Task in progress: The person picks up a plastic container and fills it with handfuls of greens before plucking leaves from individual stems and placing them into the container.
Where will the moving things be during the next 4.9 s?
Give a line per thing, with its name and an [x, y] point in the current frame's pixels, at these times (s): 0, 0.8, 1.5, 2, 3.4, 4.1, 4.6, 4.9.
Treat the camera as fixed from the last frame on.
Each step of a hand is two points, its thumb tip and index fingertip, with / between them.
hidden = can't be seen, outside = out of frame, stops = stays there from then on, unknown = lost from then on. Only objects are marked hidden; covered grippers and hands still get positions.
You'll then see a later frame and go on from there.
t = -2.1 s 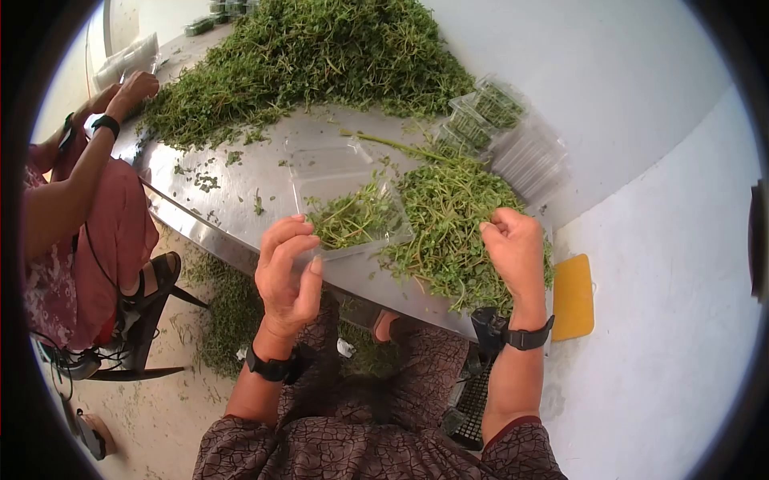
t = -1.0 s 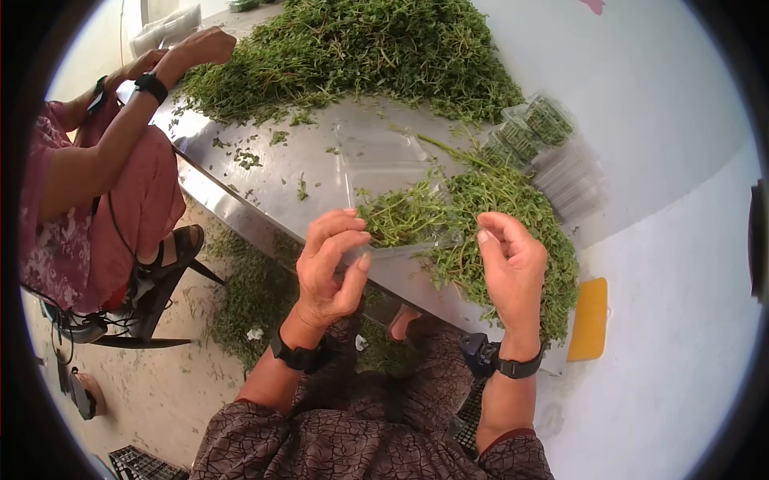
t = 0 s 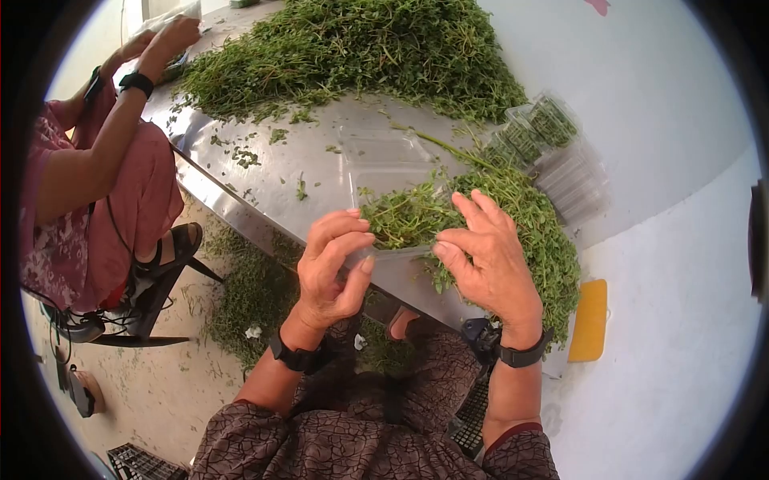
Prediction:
long curved leafy stem: hidden hidden hidden hidden hidden hidden [504, 244] [525, 229]
right hand: [439, 247]/[444, 239] [425, 227]/[431, 223] [417, 217]/[426, 199] [430, 212]/[437, 194] [450, 212]/[454, 201] [458, 267]/[482, 266] [520, 244]/[519, 249] [541, 233]/[537, 229]

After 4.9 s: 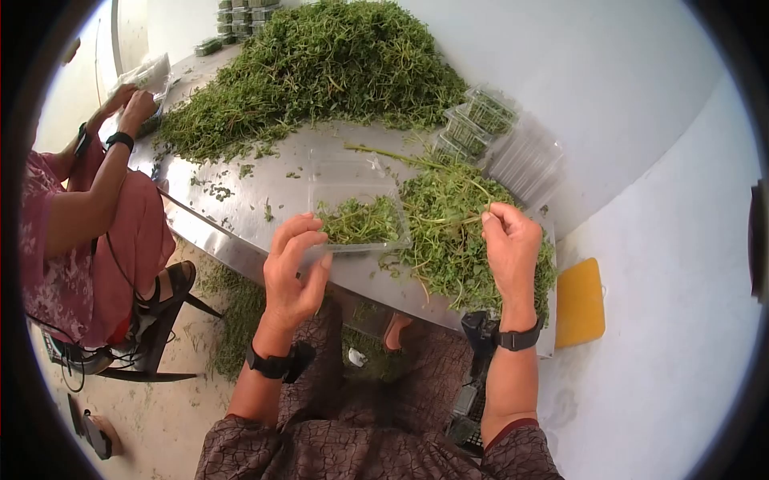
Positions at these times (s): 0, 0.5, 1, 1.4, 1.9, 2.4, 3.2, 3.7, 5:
long curved leafy stem: [471, 214] [480, 215] [475, 251] [465, 287] [471, 294] [467, 301] [423, 342] [421, 339] [446, 309]
left hand: [320, 258]/[321, 241] [327, 252]/[326, 232] [422, 306]/[425, 258] [435, 328]/[443, 298] [431, 326]/[436, 331] [410, 305]/[416, 301] [400, 330]/[409, 319] [387, 344]/[401, 333] [427, 326]/[445, 303]
right hand: [486, 214]/[483, 211] [489, 216]/[482, 210] [477, 259]/[467, 254] [471, 295]/[460, 291] [477, 303]/[472, 298] [480, 312]/[471, 307] [435, 353]/[426, 354] [435, 350]/[425, 350] [441, 325]/[429, 313]

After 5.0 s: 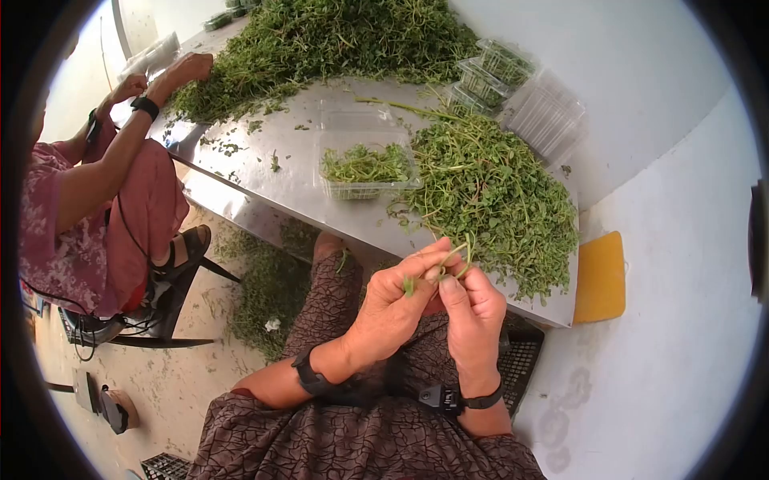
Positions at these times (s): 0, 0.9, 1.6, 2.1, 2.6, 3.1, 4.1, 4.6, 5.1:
long curved leafy stem: [455, 260] [465, 193] [346, 146] [346, 146] hidden hidden hidden hidden hidden
left hand: [434, 276]/[454, 253] [337, 226]/[339, 181] [329, 214]/[332, 185] stops
right hand: [447, 275]/[436, 263] [449, 191]/[436, 192] [376, 133]/[365, 142] [366, 167]/[350, 141] [358, 178]/[338, 163] [354, 176]/[331, 162] [366, 150]/[349, 134] [371, 156]/[356, 146] [453, 182]/[449, 161]

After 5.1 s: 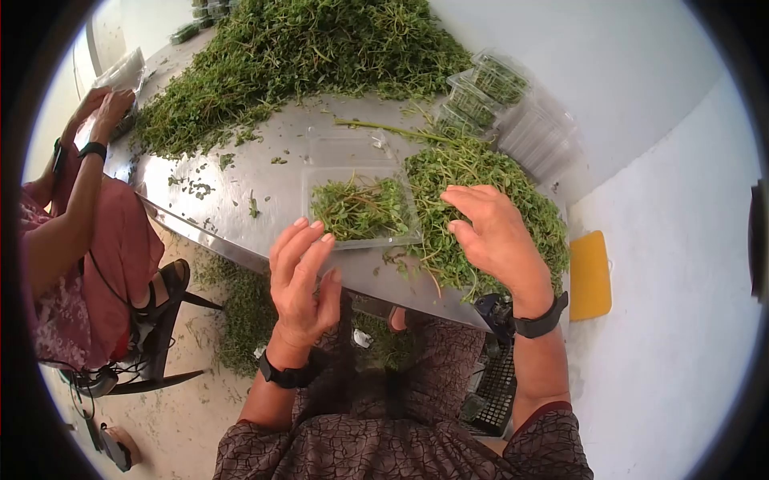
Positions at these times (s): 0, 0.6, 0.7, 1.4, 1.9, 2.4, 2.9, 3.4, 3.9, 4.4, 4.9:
handful of leafy greens: hidden hidden hidden hidden [467, 218] [523, 182] [517, 181] [395, 193] [368, 212] [368, 212] [359, 216]
right hand: [453, 223]/[448, 199] [461, 213]/[460, 212] [470, 208]/[468, 206] [441, 252]/[439, 216] [474, 223]/[471, 214] [532, 182]/[522, 172] [525, 182]/[517, 173] [419, 193]/[413, 177] [418, 237]/[407, 217] [370, 263]/[374, 222] [377, 245]/[366, 228]

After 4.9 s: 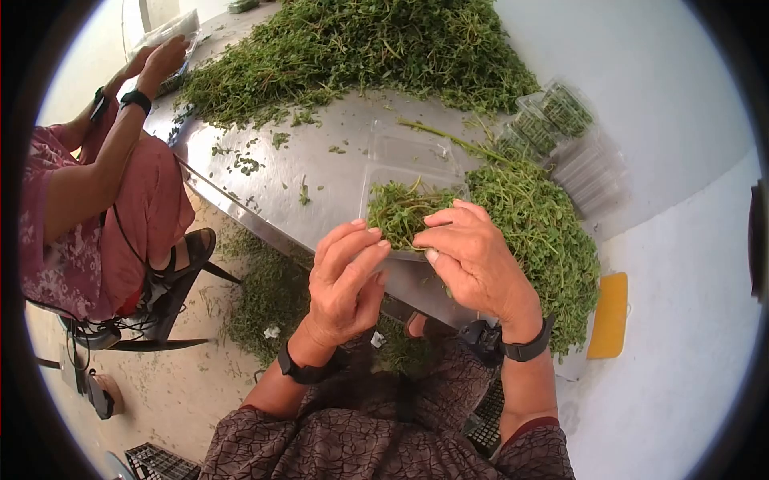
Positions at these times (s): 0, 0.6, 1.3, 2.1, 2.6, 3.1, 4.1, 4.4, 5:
thin green sprigs: hidden hidden hidden hidden hidden hidden [564, 260] [541, 261] [435, 220]
left hand: [373, 273]/[386, 245] [391, 277]/[404, 243] [408, 266]/[417, 242] [395, 266]/[402, 234] [398, 260]/[403, 236] [366, 267]/[377, 244] [403, 324]/[419, 310] [374, 293]/[394, 275] [364, 277]/[376, 252]
right hand: [431, 258]/[423, 239] [451, 258]/[443, 239] [454, 259]/[455, 228] [540, 263]/[547, 232] [537, 277]/[546, 252] [537, 253]/[551, 224] [567, 259]/[557, 262] [554, 255]/[544, 258] [461, 203]/[463, 193]

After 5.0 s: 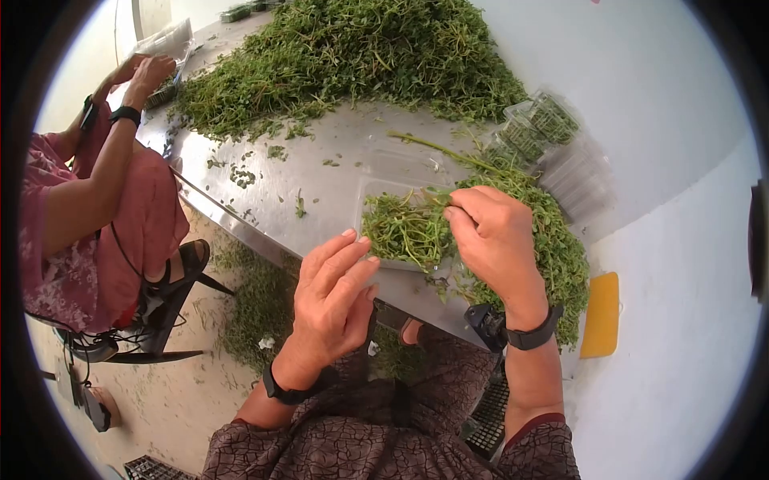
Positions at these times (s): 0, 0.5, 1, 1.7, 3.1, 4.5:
thin green sprigs: [429, 230] [420, 235] [413, 229] hidden hidden hidden
tuft of leafy greens: hidden hidden hidden [516, 298] [529, 269] [581, 275]
left hand: [361, 286]/[373, 262] [364, 288]/[374, 263] [365, 285]/[378, 261] [352, 295]/[371, 278] [381, 308]/[390, 299] [459, 328]/[475, 312]
right hand: [453, 214]/[455, 204] [449, 233]/[450, 208] [411, 243]/[427, 228] [513, 310]/[524, 288] [551, 267]/[549, 272] [593, 271]/[588, 266]

